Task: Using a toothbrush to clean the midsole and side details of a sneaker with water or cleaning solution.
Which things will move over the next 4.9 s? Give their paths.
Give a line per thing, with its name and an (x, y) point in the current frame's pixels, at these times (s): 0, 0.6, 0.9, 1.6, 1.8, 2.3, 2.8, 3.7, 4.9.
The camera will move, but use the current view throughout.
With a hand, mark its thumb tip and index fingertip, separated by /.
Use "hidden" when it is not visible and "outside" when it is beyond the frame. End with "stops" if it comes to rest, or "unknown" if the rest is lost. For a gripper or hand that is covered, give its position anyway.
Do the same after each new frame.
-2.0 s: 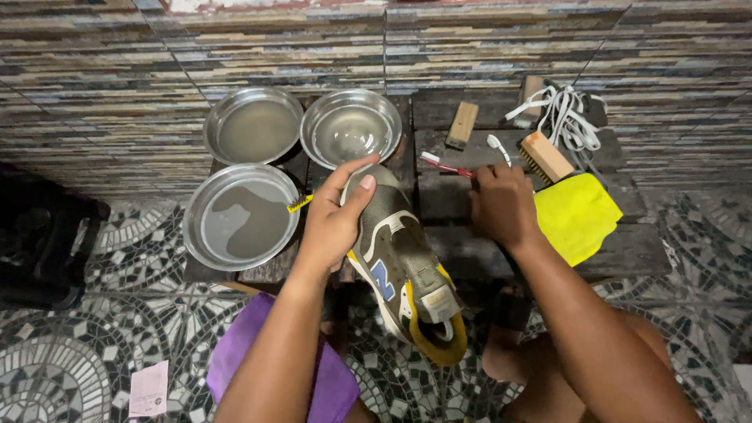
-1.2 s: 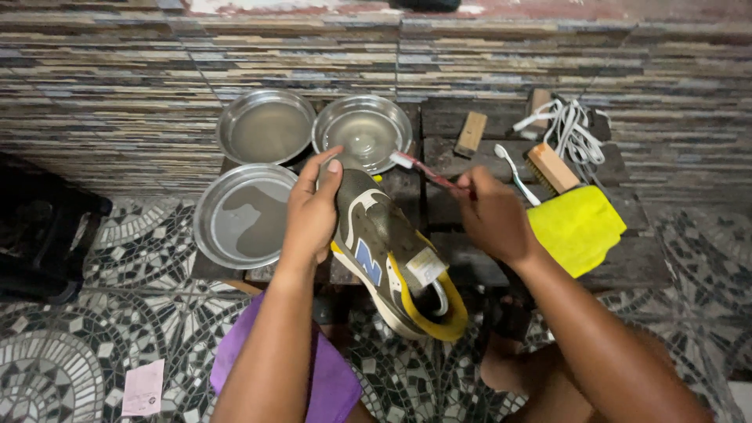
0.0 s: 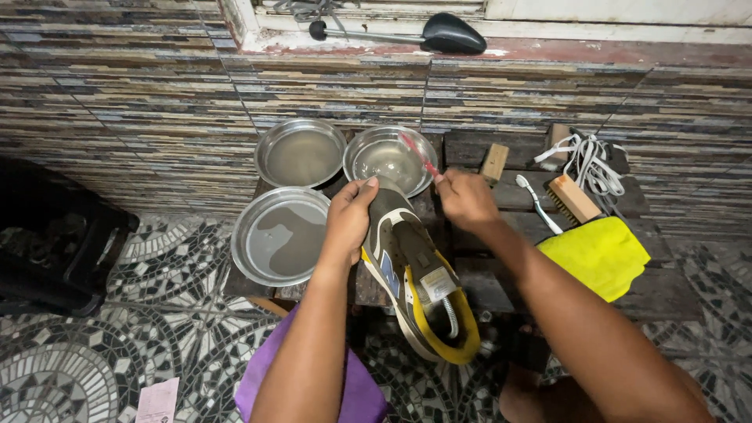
olive and yellow sneaker: (414, 268) (415, 268) (414, 269) (423, 272) (433, 271) (451, 271) (470, 269) (467, 276) (476, 289)
red toothbrush: (429, 167) (422, 177) (444, 152) (459, 205) (452, 211) (504, 235) (510, 214) (501, 205) (493, 224)
left hand: (373, 180)/(380, 186) (373, 179)/(378, 187) (369, 179)/(372, 183) (375, 181)/(379, 174) (395, 186)/(391, 183) (418, 216)/(422, 179) (439, 213)/(455, 182) (440, 203)/(451, 169) (451, 203)/(475, 192)
right hand: (440, 178)/(443, 190) (429, 191)/(433, 209) (451, 178)/(437, 191) (464, 224)/(452, 214) (441, 285)/(445, 230) (470, 305)/(469, 244) (544, 213)/(528, 203) (510, 200)/(513, 195) (502, 217)/(506, 214)

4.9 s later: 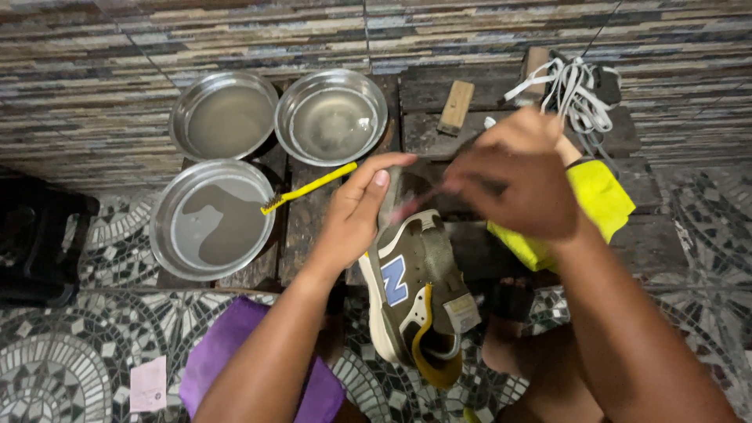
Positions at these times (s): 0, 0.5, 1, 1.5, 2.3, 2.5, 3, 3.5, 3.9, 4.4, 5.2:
red toothbrush: (439, 189) (450, 173) (442, 186) (433, 187) (440, 191) (426, 190) (433, 175) (441, 186) (442, 192) (442, 188) (438, 195)
left hand: (383, 170)/(412, 153) (374, 171)/(403, 154) (356, 174)/(384, 152) (355, 173)/(381, 150) (350, 173)/(377, 149) (351, 174)/(378, 150) (358, 180)/(384, 159) (364, 179)/(391, 159) (348, 175)/(375, 155) (352, 180)/(377, 160) (351, 181)/(376, 161)
right hand: (450, 180)/(454, 176) (469, 170)/(467, 164) (454, 179)/(452, 172) (448, 189)/(449, 180) (456, 191)/(457, 184) (436, 187)/(442, 182) (446, 176)/(446, 167) (455, 179)/(461, 173) (449, 194)/(454, 187) (451, 191)/(452, 185) (444, 195)/(444, 192)

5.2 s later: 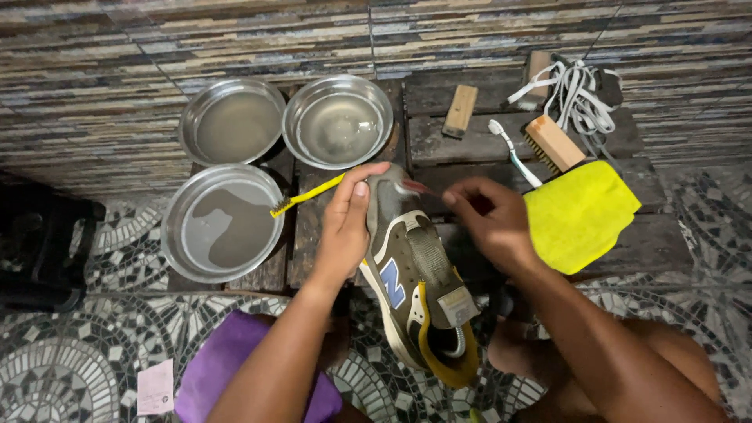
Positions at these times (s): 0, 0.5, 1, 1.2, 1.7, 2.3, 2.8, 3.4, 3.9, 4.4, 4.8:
red toothbrush: (444, 196) (439, 206) (433, 206) (463, 188) (452, 192) (455, 187) (447, 207) (454, 193) (448, 212) (467, 200) (445, 208)
left hand: (360, 184)/(384, 164) (351, 180)/(374, 160) (365, 181)/(389, 163) (357, 182)/(384, 160) (376, 183)/(402, 163) (377, 187)/(404, 167) (382, 185)/(408, 165) (398, 188)/(421, 174) (393, 189)/(416, 174) (376, 187)/(403, 167) (375, 182)/(401, 164)
right hand: (450, 196)/(449, 193) (450, 203)/(449, 197) (439, 203)/(440, 199) (474, 185)/(473, 182) (466, 188)/(466, 185) (471, 183)/(472, 179) (462, 200)/(469, 195) (470, 175)/(466, 185) (450, 208)/(459, 200) (474, 200)/(474, 192) (450, 199)/(452, 195)

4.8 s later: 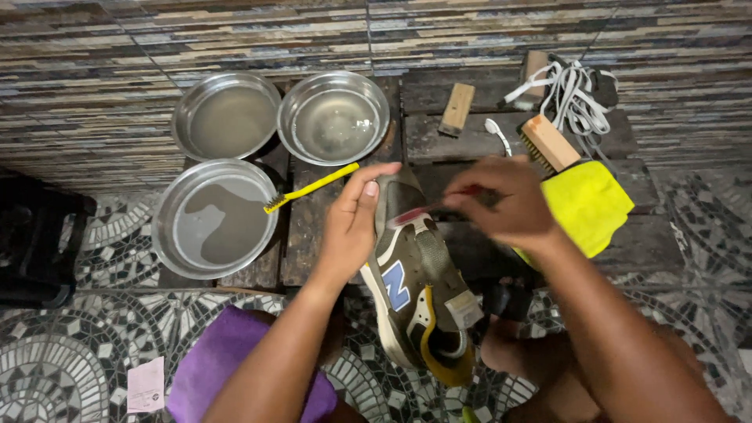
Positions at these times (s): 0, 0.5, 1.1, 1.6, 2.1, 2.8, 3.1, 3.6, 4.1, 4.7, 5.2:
red toothbrush: (439, 206) (455, 196) (458, 193) (454, 190) (459, 186) (453, 209) (449, 207) (435, 205) (460, 193) (443, 207) (464, 192)
left hand: (370, 179)/(396, 161) (365, 181)/(392, 161) (364, 182)/(390, 163) (365, 180)/(392, 160) (366, 183)/(393, 162) (345, 188)/(369, 166) (345, 188)/(369, 167) (367, 185)/(392, 163) stops
right hand: (445, 197)/(447, 193) (460, 194)/(462, 187) (459, 187)/(461, 181) (456, 181)/(457, 182) (462, 180)/(469, 175) (457, 207)/(452, 206) (451, 203)/(448, 200) (443, 199)/(446, 194) (470, 192)/(473, 183) (456, 197)/(455, 195) (475, 191)/(476, 185)

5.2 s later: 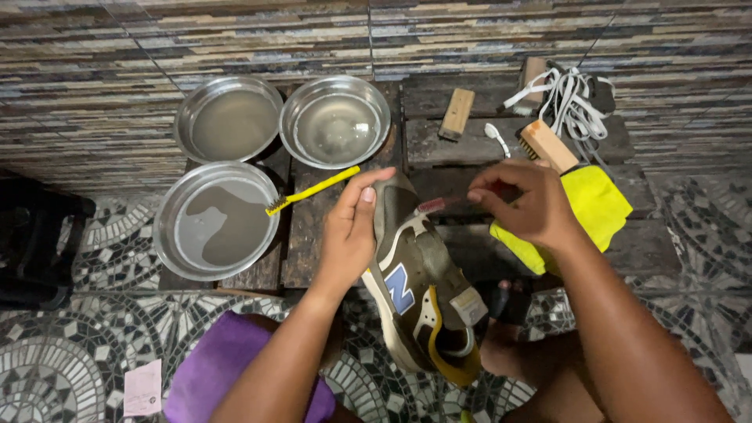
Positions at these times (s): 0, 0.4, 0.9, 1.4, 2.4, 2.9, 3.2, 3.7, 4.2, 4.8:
olive and yellow sneaker: (419, 276) (420, 278) (419, 275) (421, 278) (417, 276) (423, 272) (423, 283) (420, 290) (433, 269) (414, 246)
red toothbrush: (464, 196) (453, 197) (460, 191) (445, 211) (448, 193) (444, 190) (448, 196) (459, 200) (472, 182) (468, 163)
left hand: (364, 189)/(389, 167) (369, 190)/(394, 169) (375, 191)/(400, 171) (371, 189)/(397, 169) (368, 187)/(393, 169) (370, 183)/(393, 164) (371, 184)/(397, 164) (382, 181)/(413, 160) (377, 163)/(414, 136) (349, 140)/(381, 79)
right hand: (475, 195)/(475, 190) (461, 198)/(462, 191) (470, 184)/(471, 180) (453, 200)/(455, 198) (459, 190)/(456, 184) (457, 192)/(454, 184) (460, 194)/(456, 188) (475, 199)/(468, 193) (488, 184)/(486, 172) (485, 155)/(488, 147)

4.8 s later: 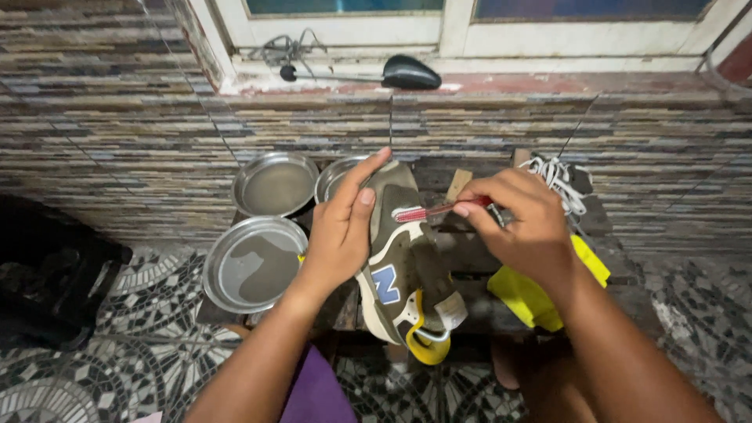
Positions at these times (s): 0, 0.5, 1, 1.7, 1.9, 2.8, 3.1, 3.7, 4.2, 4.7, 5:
red toothbrush: (447, 208) (439, 200) (449, 201) (446, 205) (456, 203) (448, 214) (443, 214) (446, 221) (444, 219) (461, 212) (454, 222)
left hand: (362, 186)/(384, 150) (358, 186)/(386, 155) (360, 190)/(388, 161) (373, 183)/(407, 159) (371, 188)/(403, 160) (364, 188)/(398, 163) (362, 185)/(396, 161) (358, 190)/(394, 168) (355, 192)/(391, 170) (356, 189)/(390, 162) (359, 187)/(393, 160)
right hand: (458, 202)/(460, 197) (452, 190)/(454, 189) (461, 193)/(466, 189) (456, 197)/(459, 194) (464, 196)/(470, 193) (460, 208)/(462, 203) (453, 208)/(455, 204) (451, 213)/(457, 210) (450, 214)/(454, 209) (470, 206)/(475, 200) (469, 213)/(475, 207)

